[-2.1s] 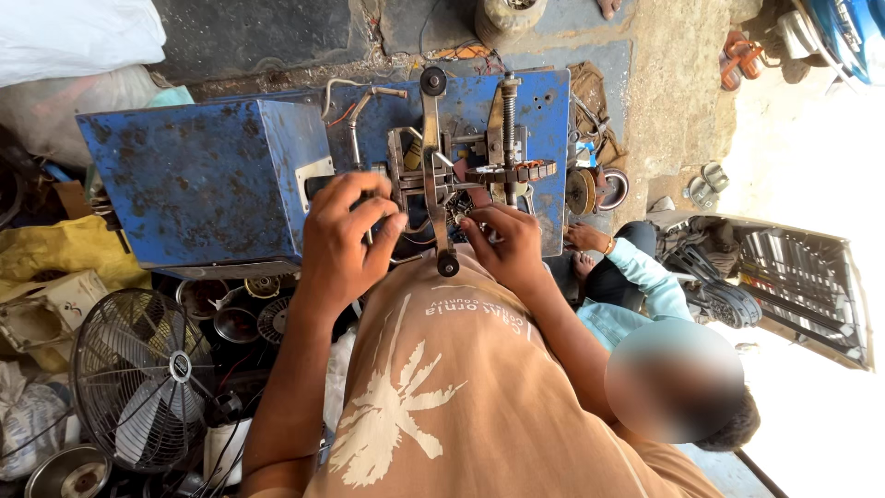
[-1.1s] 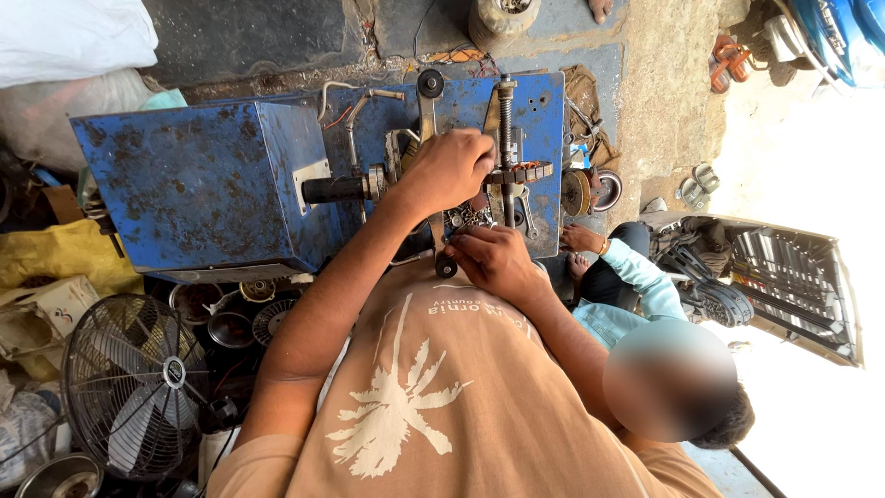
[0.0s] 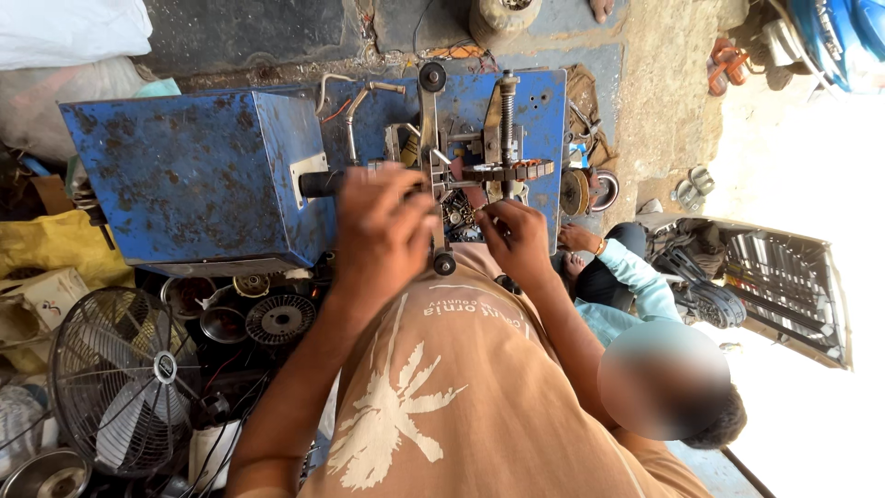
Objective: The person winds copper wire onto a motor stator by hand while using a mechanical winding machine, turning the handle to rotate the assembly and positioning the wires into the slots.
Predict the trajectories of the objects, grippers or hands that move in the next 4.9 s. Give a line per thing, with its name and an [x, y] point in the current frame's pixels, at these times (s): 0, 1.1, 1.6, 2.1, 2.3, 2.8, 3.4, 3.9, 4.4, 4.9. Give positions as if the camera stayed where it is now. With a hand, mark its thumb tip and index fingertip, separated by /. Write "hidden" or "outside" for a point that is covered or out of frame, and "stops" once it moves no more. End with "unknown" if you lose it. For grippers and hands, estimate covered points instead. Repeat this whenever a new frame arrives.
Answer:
thin copper wire: [463, 210] [495, 196] [493, 198] [494, 198] [495, 198] [486, 189] [494, 186] [498, 152] [510, 122] [499, 104]
left hand: [434, 219]/[423, 198] [484, 200]/[475, 206] [480, 200]/[474, 207] [479, 211]/[476, 213] [479, 209]/[477, 211] [477, 209]/[475, 214] [480, 205]/[476, 212] [485, 157]/[482, 134] [484, 84]/[475, 95] [481, 75]/[470, 91]
right hand: [481, 217]/[485, 217] [509, 197]/[509, 207] [509, 196]/[518, 203] [508, 191]/[515, 172] [510, 191]/[504, 166] [509, 187]/[506, 157] [512, 178]/[523, 158] [502, 177]/[503, 172] [527, 170]/[527, 166] [519, 181]/[504, 153]

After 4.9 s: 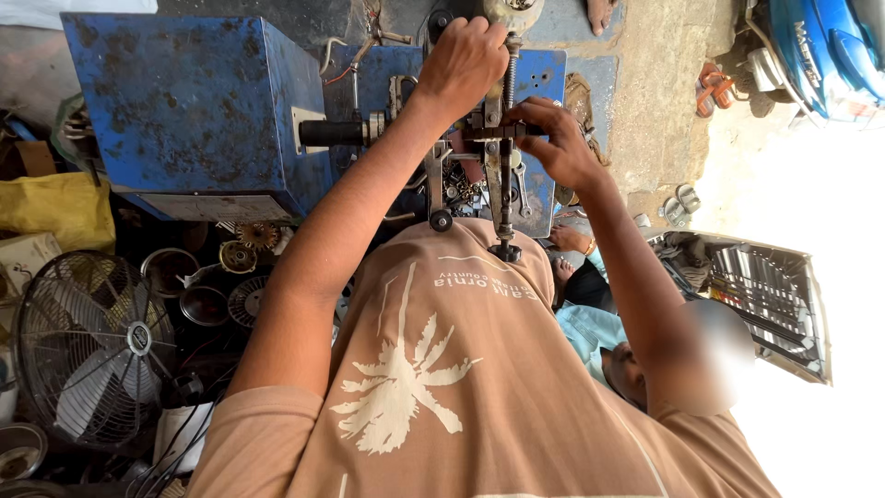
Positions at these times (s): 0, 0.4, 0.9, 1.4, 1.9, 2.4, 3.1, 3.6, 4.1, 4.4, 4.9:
round slotted motor stator: [501, 131] [503, 133] [510, 134] [510, 134] [501, 131] [517, 134] [512, 133] [516, 129] stops
thin copper wire: [503, 83] [487, 121] [497, 159] [507, 90] [504, 142] [502, 157] [501, 113] [504, 158] [509, 92] [512, 132] [508, 157]
left hand: [487, 54]/[476, 68] [469, 115]/[452, 128] [481, 193]/[475, 195] [488, 67]/[477, 77] [500, 184]/[502, 159] [485, 184]/[479, 190] [483, 105]/[475, 117] [491, 187]/[482, 191] [490, 70]/[484, 78] [497, 156]/[494, 156] [496, 180]/[485, 185]
right hand: [523, 147]/[508, 123] [527, 109]/[508, 125] [508, 177]/[505, 165] [541, 118]/[527, 122] [510, 104]/[510, 116] [511, 178]/[511, 161] [520, 97]/[510, 118] [514, 176]/[514, 163] [542, 129]/[541, 114] [521, 109]/[514, 127] [513, 180]/[521, 164]

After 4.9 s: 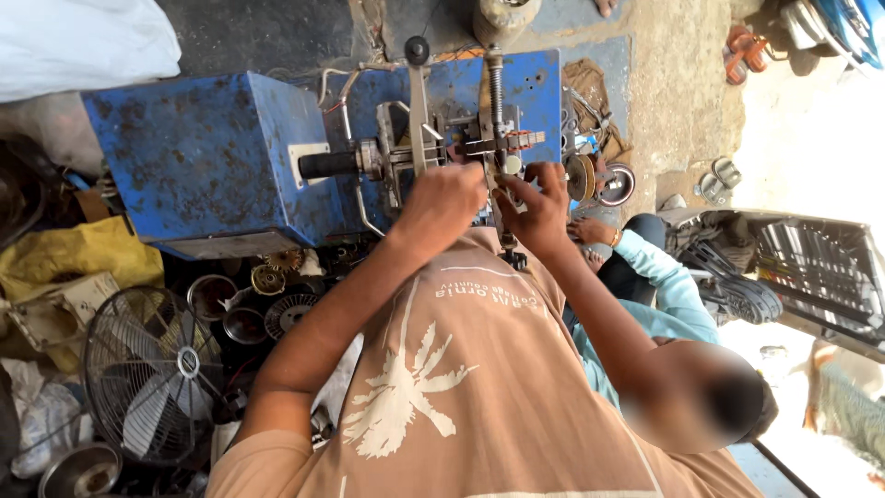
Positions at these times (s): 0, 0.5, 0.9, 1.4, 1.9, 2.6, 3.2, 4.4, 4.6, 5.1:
thin copper wire: [492, 172] [499, 133] [478, 104] [487, 182] [492, 101] [491, 179] [503, 126] [484, 180] [491, 178] [488, 108]
left hand: [482, 196]/[472, 201] [500, 97]/[486, 99] [450, 74]/[447, 88] [476, 224]/[470, 226] [471, 74]/[462, 84] [492, 227]/[495, 217] [522, 116]/[505, 107] [484, 238]/[477, 229] [480, 186]/[471, 191] [472, 94]/[464, 91]
right hand: [502, 193]/[506, 177] [506, 169]/[510, 176] [510, 118]/[495, 137] [497, 173]/[505, 163] [516, 144]/[523, 138] [496, 119]/[503, 122] [505, 167]/[503, 167] [506, 143]/[520, 129] [495, 193]/[497, 177] [508, 136]/[507, 132]

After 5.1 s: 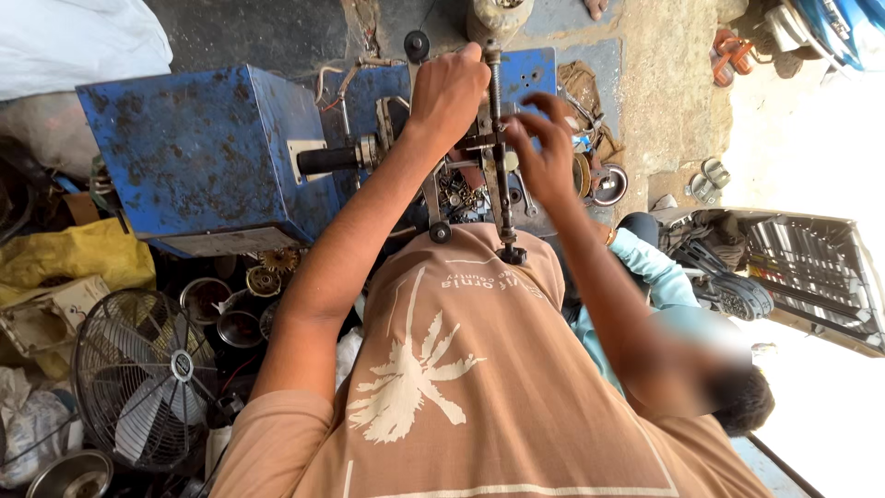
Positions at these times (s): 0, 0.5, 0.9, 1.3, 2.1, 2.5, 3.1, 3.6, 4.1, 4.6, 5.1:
round slotted motor stator: [494, 138] [494, 138] [494, 138] [494, 138] [494, 138] [494, 138] [499, 134] [516, 132] [503, 139] [510, 135] [493, 143]
thin copper wire: [492, 97] [495, 162] [506, 119] [500, 100] [495, 163] [508, 117] [495, 148] [508, 122] [493, 126] [498, 162] [487, 101]
left hand: [476, 83]/[468, 80] [490, 211]/[491, 196] [513, 92]/[496, 93] [491, 62]/[482, 66] [484, 216]/[484, 207] [503, 78]/[493, 86] [499, 187]/[495, 173] [494, 96]/[492, 108] [477, 127]/[466, 136] [480, 168]/[473, 171] [465, 78]/[466, 77]
right hand: [514, 126]/[512, 121] [516, 129]/[523, 119] [506, 154]/[507, 159] [508, 154]/[510, 157] [507, 126]/[510, 119] [504, 156]/[507, 157] [516, 100]/[503, 121] [507, 155]/[509, 155] [514, 104]/[503, 127] [501, 174]/[510, 165] [506, 114]/[499, 127]

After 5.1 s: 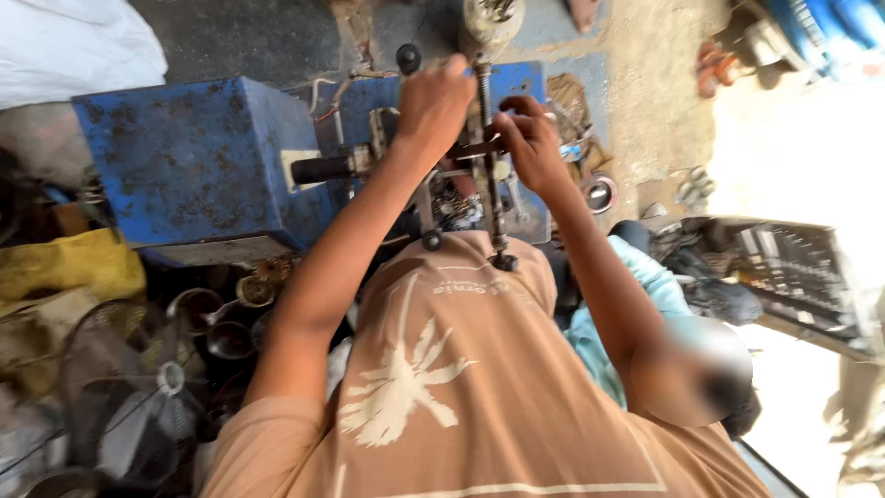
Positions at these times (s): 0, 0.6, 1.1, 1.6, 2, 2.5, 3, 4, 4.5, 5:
round slotted motor stator: [484, 148] [505, 144] [505, 144] [505, 144] [505, 144] [505, 146] [509, 145] [490, 154] [508, 149] [493, 145]
thin copper wire: [480, 108] [527, 177] [489, 101] [492, 171] [498, 124] [488, 135] [496, 164] [480, 176] [497, 137] [483, 134]
left hand: [458, 86]/[458, 84] [520, 206]/[511, 209] [466, 80]/[461, 86] [490, 218]/[481, 217] [492, 98]/[482, 107] [479, 141]/[462, 151] [482, 162]/[479, 170] [479, 211]/[478, 201] [501, 128]/[495, 127] [474, 131]/[463, 137]
right hand: [499, 120]/[493, 133] [536, 200]/[530, 180] [523, 146]/[527, 130] [515, 127]/[520, 113] [499, 163]/[499, 164] [507, 119]/[500, 134] [499, 185]/[507, 175] [500, 135]/[500, 135] [499, 169]/[500, 169] [501, 122]/[494, 135]

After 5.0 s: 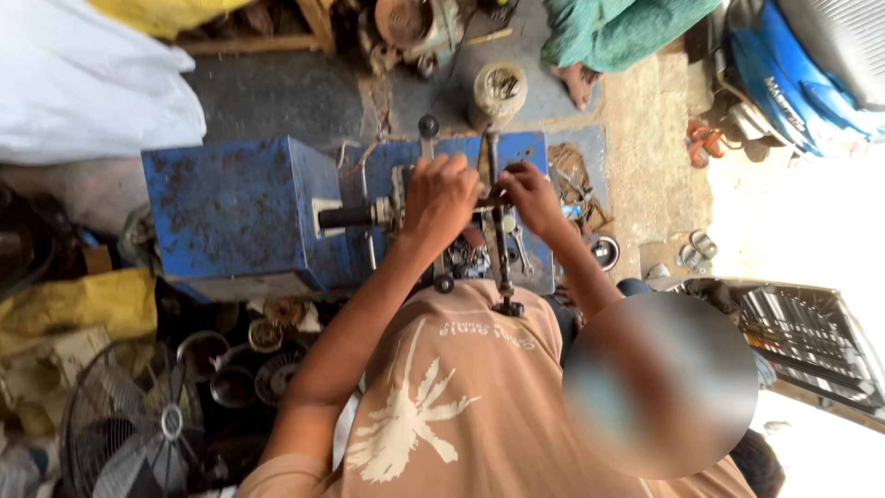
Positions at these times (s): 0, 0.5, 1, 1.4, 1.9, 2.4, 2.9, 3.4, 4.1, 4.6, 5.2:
round slotted motor stator: [495, 198] [503, 201] [503, 201] [503, 201] [496, 204] [501, 201] [501, 201] [504, 204] [513, 202] [504, 207] [506, 206]
thin copper wire: [487, 187] [492, 225] [484, 222] [497, 184] [491, 186] [490, 228] [502, 186] [495, 203] [502, 202] hidden hidden
left hand: [479, 184]/[469, 189] [482, 230]/[475, 232] [476, 243]/[471, 241] [496, 173]/[489, 170] [483, 180]/[470, 182] [479, 233]/[471, 243] [506, 176]/[496, 166] [497, 211]/[481, 211] [507, 186]/[498, 186] [478, 152]/[471, 161] [473, 135]/[471, 143]
right hand: [502, 179]/[495, 190] [493, 241]/[499, 226] [492, 238]/[492, 222] [502, 216]/[500, 218] [512, 176]/[499, 191] [499, 244]/[495, 230] [508, 214]/[507, 214] [514, 182]/[504, 194] [503, 221]/[501, 222] [544, 198]/[524, 197] [516, 215]/[523, 207]

